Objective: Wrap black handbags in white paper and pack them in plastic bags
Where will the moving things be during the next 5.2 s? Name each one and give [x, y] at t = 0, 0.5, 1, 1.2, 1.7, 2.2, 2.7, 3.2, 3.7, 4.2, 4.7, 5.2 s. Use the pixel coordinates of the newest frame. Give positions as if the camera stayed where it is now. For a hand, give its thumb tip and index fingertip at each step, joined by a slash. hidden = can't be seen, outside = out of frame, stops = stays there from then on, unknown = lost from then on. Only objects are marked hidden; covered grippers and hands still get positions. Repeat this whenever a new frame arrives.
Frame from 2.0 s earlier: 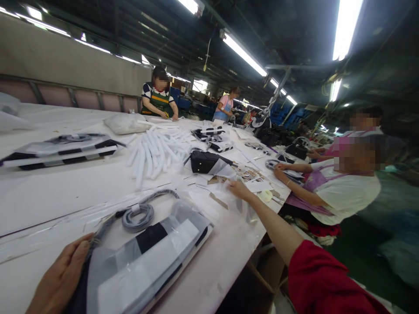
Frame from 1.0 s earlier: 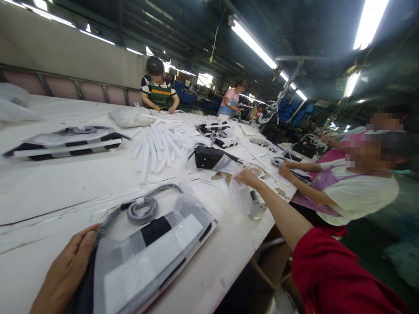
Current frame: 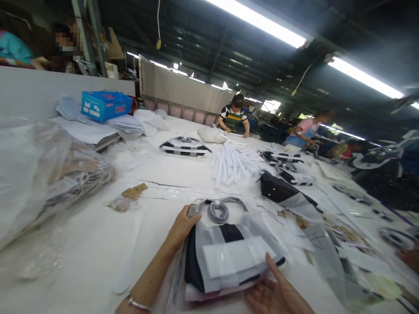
black handbag wrapped in white paper: [232, 255] [231, 250] [235, 176] [221, 139] [187, 143] [193, 144] stops
black handbag with gold clasp: [283, 191] [283, 191] [283, 191] [283, 191] [283, 191] [283, 191] [282, 187] [330, 169] [310, 193] [239, 288] [236, 291] [241, 282]
left hand: [201, 213]/[197, 206] [194, 204]/[193, 206] [175, 194]/[180, 195] [176, 196]/[181, 196] [176, 201]/[181, 199] [177, 200]/[179, 198] unknown
right hand: [261, 253]/[255, 268] [257, 250]/[259, 250] [256, 177]/[259, 173] [241, 142]/[241, 141] [194, 151]/[194, 154] [250, 177]/[249, 173] [277, 187]/[278, 188] [345, 156]/[342, 162] [369, 188]/[363, 182] outside [251, 282]/[244, 269] [244, 289]/[242, 287]

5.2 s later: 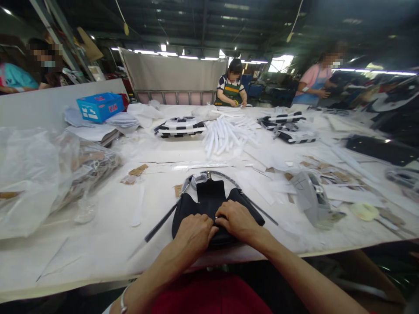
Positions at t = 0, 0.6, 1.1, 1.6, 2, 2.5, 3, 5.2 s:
left hand: [218, 228]/[213, 229] [213, 221]/[215, 220] [209, 218]/[214, 218] [186, 247]/[197, 220] [192, 234]/[204, 222] [198, 233]/[212, 218] [193, 255]/[198, 230] [214, 221]/[223, 210]
right hand: [217, 218]/[217, 218] [210, 184]/[208, 173] [220, 220]/[216, 215] [230, 252]/[223, 222] [226, 242]/[221, 225] [221, 228]/[213, 221] [216, 258]/[214, 218] [277, 146]/[278, 147]

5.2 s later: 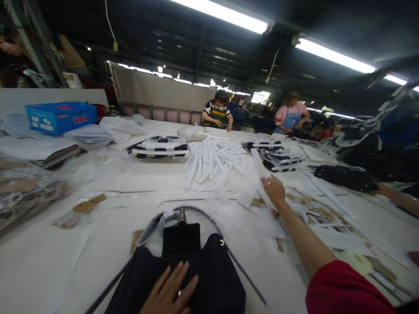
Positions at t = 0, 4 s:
left hand: [185, 299]/[199, 278] [180, 300]/[178, 303]
right hand: [264, 179]/[265, 180] outside

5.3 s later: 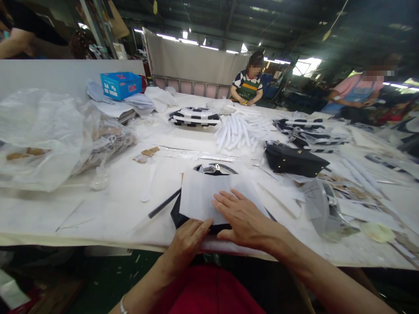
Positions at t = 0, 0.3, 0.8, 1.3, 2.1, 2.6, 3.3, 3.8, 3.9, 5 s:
white wrapping paper sheet: [216, 196] [219, 201] [218, 204] [218, 203] [217, 201] [217, 200] [217, 198] [218, 202] [218, 202] [219, 205]
left hand: [206, 232]/[214, 222] [208, 242]/[219, 233] [201, 227]/[205, 224] [211, 214]/[220, 206] [214, 214]/[212, 216] [218, 216]/[215, 216] [217, 219]/[224, 210] [212, 211]/[215, 198] [212, 210]/[215, 199] [217, 197]/[210, 190]
right hand: [219, 233]/[214, 209] [220, 234]/[211, 212] [219, 234]/[212, 208] [221, 231]/[215, 208] [221, 217]/[217, 211] [218, 215]/[217, 213] [225, 210]/[224, 212] [221, 211]/[215, 198] [221, 211]/[215, 198] [219, 194]/[218, 186]

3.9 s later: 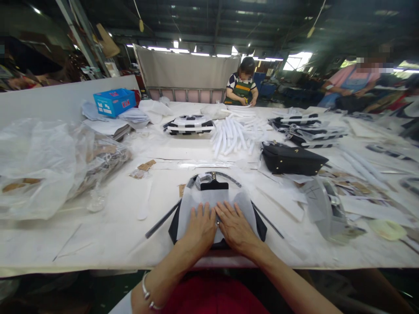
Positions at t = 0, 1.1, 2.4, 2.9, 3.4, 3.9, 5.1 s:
black handbag with gold clasp: [217, 216] [217, 216] [218, 217] [217, 220] [216, 226] stops
white wrapping paper sheet: [217, 213] [218, 216] [218, 216] [216, 221] [215, 229] [214, 228] [212, 219]
left hand: [212, 221]/[214, 209] [215, 208]/[208, 201] [213, 196]/[205, 201] [202, 198]/[203, 199] [194, 197]/[202, 194] [195, 197]/[202, 196] [211, 236]/[219, 233]
right hand: [220, 223]/[213, 209] [218, 204]/[216, 195] [222, 190]/[229, 178] [222, 203]/[221, 200] [219, 218]/[211, 214] [221, 223]/[215, 224] [218, 226]/[214, 228]

